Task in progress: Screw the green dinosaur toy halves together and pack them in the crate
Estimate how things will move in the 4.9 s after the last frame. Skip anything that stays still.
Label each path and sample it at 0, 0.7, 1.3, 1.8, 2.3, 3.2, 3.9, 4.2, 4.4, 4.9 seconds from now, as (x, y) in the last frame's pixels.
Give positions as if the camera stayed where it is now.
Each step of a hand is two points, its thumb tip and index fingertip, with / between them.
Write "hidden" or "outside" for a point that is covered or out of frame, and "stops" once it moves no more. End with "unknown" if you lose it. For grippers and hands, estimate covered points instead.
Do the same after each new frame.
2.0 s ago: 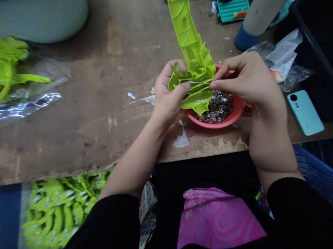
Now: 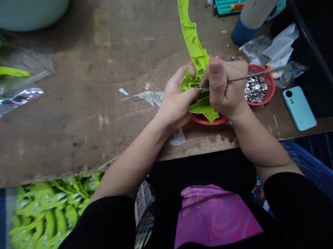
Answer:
green dinosaur toy half: (199, 73) (203, 79) (311, 197) hidden hidden hidden hidden hidden hidden hidden
green dinosaur toy half: outside outside outside outside outside (167, 65) (154, 36) (157, 39) (162, 42) (167, 42)
screwdriver with clear handle: (237, 79) (249, 72) hidden hidden hidden (228, 120) (179, 115) (179, 118) (179, 119) (179, 126)
left hand: (202, 88)/(193, 79) (200, 86)/(192, 78) (182, 150)/(188, 134) unknown
right hand: (195, 68)/(198, 94) (213, 42)/(199, 56) (304, 166)/(299, 148) unknown

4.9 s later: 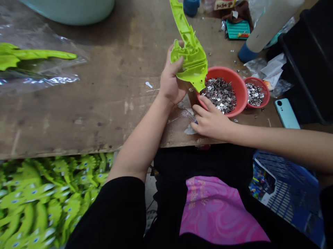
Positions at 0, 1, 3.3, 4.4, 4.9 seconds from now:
green dinosaur toy half: (191, 53) (208, 66) hidden (206, 84) (203, 104)
screwdriver with clear handle: (194, 118) (235, 75) (263, 76) (273, 82) (231, 73)
left hand: (188, 57)/(186, 44) (211, 89)/(204, 68) unknown
right hand: (197, 120)/(195, 127) (207, 86)/(215, 86) (242, 64)/(248, 69) (247, 82)/(257, 78) (204, 81)/(213, 87)

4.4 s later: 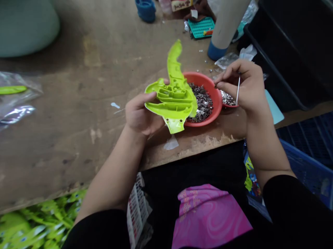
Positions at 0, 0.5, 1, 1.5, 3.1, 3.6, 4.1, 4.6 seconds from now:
green dinosaur toy half: (174, 93) (171, 118) (172, 119) (161, 81) (162, 77) (166, 82) (170, 84) (171, 82)
screwdriver with clear handle: (239, 82) (186, 84) (189, 87) (194, 73) hidden (179, 92) (178, 96) (181, 91)
left hand: (157, 98)/(168, 86) (160, 100)/(166, 101) (160, 101)/(169, 102) (173, 104)/(159, 80) (165, 91)/(153, 77) (172, 90)/(159, 82) (169, 90)/(162, 88) (173, 95)/(165, 85)
right hand: (213, 86)/(223, 80) (159, 98)/(175, 100) (163, 100)/(178, 103) (171, 86)/(184, 87) unknown

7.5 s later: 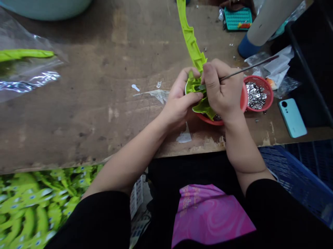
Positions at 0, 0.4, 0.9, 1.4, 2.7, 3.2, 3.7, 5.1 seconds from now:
green dinosaur toy half: (198, 73) (200, 74) (199, 75) (199, 66) hidden (260, 197) hidden hidden
green dinosaur toy half: (18, 54) (18, 54) (18, 54) (18, 54) (18, 54) (84, 119) (162, 197) (180, 53)
screwdriver with clear handle: (234, 74) (235, 74) (258, 72) (230, 85) hidden hidden (218, 191) (218, 91)
left hand: (205, 90)/(195, 77) (208, 95)/(196, 81) (207, 90)/(192, 81) (211, 86)/(195, 83) unknown
right hand: (190, 67)/(198, 84) (203, 65)/(202, 89) (238, 51)/(218, 84) (193, 73)/(193, 89) unknown

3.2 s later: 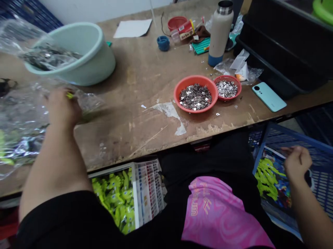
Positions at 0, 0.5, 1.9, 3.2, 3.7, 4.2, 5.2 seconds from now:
green dinosaur toy half: (111, 121) (156, 182) (160, 72) (170, 77) (171, 76) (171, 75) (176, 81)
screwdriver with clear handle: hidden (198, 150) (196, 92) (194, 80) (198, 80) (196, 78) (220, 66)
right hand: (294, 145)/(287, 153) (187, 185)/(190, 150) (194, 98)/(195, 93) (179, 84)/(194, 82) (178, 80)/(192, 81) (183, 76)/(197, 74) (201, 76)/(218, 68)

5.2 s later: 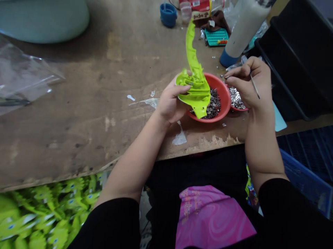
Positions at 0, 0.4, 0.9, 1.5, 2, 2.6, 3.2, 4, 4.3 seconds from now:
green dinosaur toy half: (197, 82) (197, 103) (197, 104) (198, 107) (197, 107) (195, 105) (196, 106) (191, 78) (193, 77)
screwdriver with clear handle: (250, 76) (218, 76) (218, 80) (220, 84) (221, 84) (217, 84) (213, 83) (209, 79) (203, 86)
left hand: (192, 88)/(191, 75) (189, 89)/(197, 90) (189, 90)/(204, 91) (190, 93)/(204, 86) (190, 91)/(205, 95) (190, 88)/(204, 95) (190, 88)/(206, 96) (191, 86)/(183, 74) (194, 87)/(184, 77)
right hand: (223, 81)/(245, 77) (191, 88)/(215, 88) (194, 88)/(211, 94) (198, 91)/(217, 98) (200, 90)/(217, 100) (197, 94)/(208, 100) (195, 94)/(203, 97) (208, 79)/(202, 78) (203, 84)/(206, 86)

